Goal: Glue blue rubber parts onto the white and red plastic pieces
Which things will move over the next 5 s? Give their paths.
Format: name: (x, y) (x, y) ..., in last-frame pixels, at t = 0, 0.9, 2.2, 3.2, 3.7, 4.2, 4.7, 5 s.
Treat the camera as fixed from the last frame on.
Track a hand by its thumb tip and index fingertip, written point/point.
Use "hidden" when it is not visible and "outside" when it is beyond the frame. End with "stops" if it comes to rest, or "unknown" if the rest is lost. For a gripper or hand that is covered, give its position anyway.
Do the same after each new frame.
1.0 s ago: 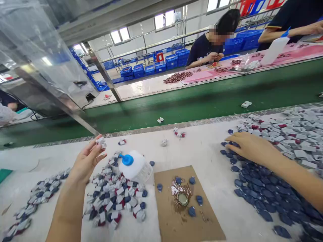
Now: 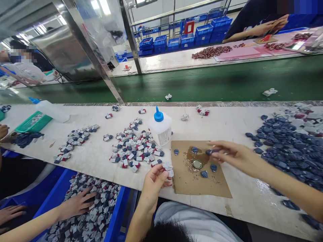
white and red plastic piece: (168, 171) (174, 170) (182, 173) hidden hidden hidden hidden hidden
white and red plastic piece: (169, 97) (169, 97) (169, 97) (169, 97) (144, 95) (115, 93) (161, 170) (168, 170)
blue rubber part: (209, 153) (199, 161) (193, 173) hidden hidden hidden hidden hidden
blue rubber part: hidden hidden hidden hidden hidden hidden (242, 131) (228, 142)
left hand: (170, 170)/(168, 165) (176, 172)/(175, 167) (186, 178)/(179, 169) (139, 138)/(137, 130) unknown
right hand: (213, 152)/(208, 149) (199, 162)/(193, 161) (193, 174)/(200, 178) unknown

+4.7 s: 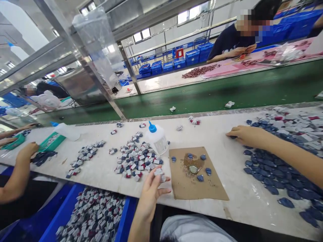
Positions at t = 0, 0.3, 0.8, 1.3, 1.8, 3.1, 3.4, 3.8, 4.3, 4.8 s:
white and red plastic piece: (160, 175) (167, 176) (166, 174) (176, 177) (180, 179) hidden hidden hidden hidden hidden
white and red plastic piece: (173, 109) (173, 109) (173, 109) (173, 109) (173, 109) (173, 109) (146, 103) (144, 105) (163, 174) (179, 179)
blue rubber part: (231, 136) (218, 146) (192, 167) (186, 169) (183, 173) hidden hidden hidden hidden hidden
blue rubber part: hidden hidden hidden hidden hidden hidden hidden (241, 134) (219, 150) (184, 173)
left hand: (163, 173)/(162, 169) (166, 171)/(169, 172) (166, 173)/(163, 173) (173, 175)/(171, 175) (178, 176)/(174, 175) (138, 108)/(137, 107) (144, 106)/(142, 107) (131, 112)/(128, 117) (166, 173)/(162, 170) (178, 176)/(172, 171)
right hand: (236, 133)/(230, 138) (216, 146)/(219, 149) (195, 169)/(196, 174) (185, 169)/(187, 171) (183, 176)/(185, 179) unknown

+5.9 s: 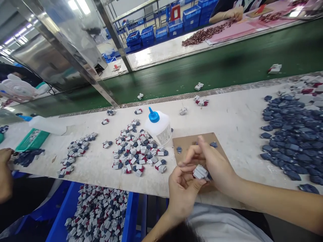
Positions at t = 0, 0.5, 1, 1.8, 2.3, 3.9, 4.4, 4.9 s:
white and red plastic piece: (140, 96) (140, 96) (133, 91) (157, 174) (178, 173) hidden hidden hidden
white and red plastic piece: (199, 86) (199, 86) (199, 86) (199, 86) (199, 86) (199, 86) (134, 92) (130, 134)
blue rubber part: hidden hidden hidden (213, 149) (201, 159) hidden hidden hidden
left hand: (209, 178)/(198, 171) (138, 147)/(135, 138) (136, 93)/(133, 94) (159, 178)/(156, 168) (182, 177)/(179, 170) (141, 152)/(138, 146) (137, 93)/(134, 92) (129, 133)/(130, 134)

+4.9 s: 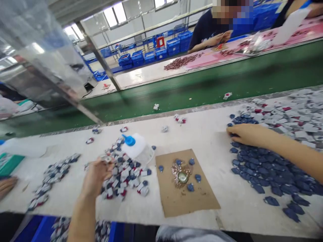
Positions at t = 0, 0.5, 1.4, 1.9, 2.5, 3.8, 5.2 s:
white and red plastic piece: (107, 160) (164, 194) (173, 195) (179, 199) (195, 208) hidden hidden
white and red plastic piece: (156, 107) (156, 107) (156, 107) (156, 107) (156, 107) (110, 110) (165, 197)
blue rubber part: (232, 134) (187, 181) (179, 187) (173, 207) hidden hidden hidden
blue rubber part: hidden hidden hidden hidden hidden (230, 125) (176, 201)
left hand: (110, 157)/(112, 156) (158, 212)/(162, 210) (166, 211)/(167, 206) (169, 218)/(172, 209) (178, 221)/(185, 210) (114, 115)/(112, 115) (166, 215)/(162, 202)
right hand: (225, 135)/(231, 136) (185, 183)/(182, 180) (177, 189)/(174, 184) (170, 214)/(175, 213) (172, 185)/(169, 212) (231, 130)/(230, 127) (173, 205)/(178, 198)

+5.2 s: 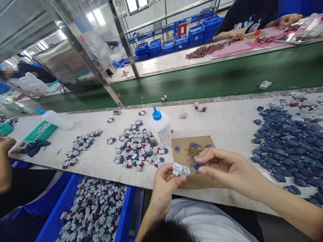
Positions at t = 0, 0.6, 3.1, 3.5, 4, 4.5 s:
white and red plastic piece: (181, 170) (189, 175) hidden hidden hidden hidden
white and red plastic piece: (164, 98) (164, 98) (135, 137) (161, 146) (184, 160) (184, 159)
blue rubber part: (198, 165) (200, 175) hidden hidden hidden hidden
blue rubber part: hidden hidden (252, 141) (230, 148) (201, 156) (197, 159)
left hand: (188, 175)/(181, 169) (199, 183)/(188, 177) (131, 141)/(129, 145) (159, 150)/(154, 151) (186, 161)/(183, 157) (186, 160)/(182, 156)
right hand: (197, 166)/(199, 165) (197, 177)/(202, 183) (261, 138)/(258, 141) (254, 137)/(246, 140) (204, 157)/(205, 161) (195, 157)/(203, 161)

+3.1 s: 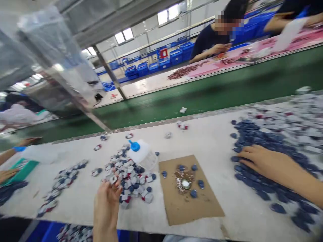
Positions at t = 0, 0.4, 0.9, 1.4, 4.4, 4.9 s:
white and red plastic piece: (112, 179) (140, 184) (170, 192) (170, 190) hidden hidden
white and red plastic piece: (183, 110) (183, 110) (183, 110) (183, 110) (148, 200) (161, 191)
blue rubber part: (235, 159) (216, 169) (189, 182) (181, 191) hidden hidden
left hand: (115, 176)/(112, 181) (142, 185)/(139, 184) (170, 193)/(171, 186) (170, 193)/(169, 185) (159, 196)/(152, 197) (167, 197)/(164, 183)
right hand: (242, 155)/(241, 158) (235, 155)/(231, 158) (191, 183)/(193, 188) (177, 190)/(187, 192) unknown

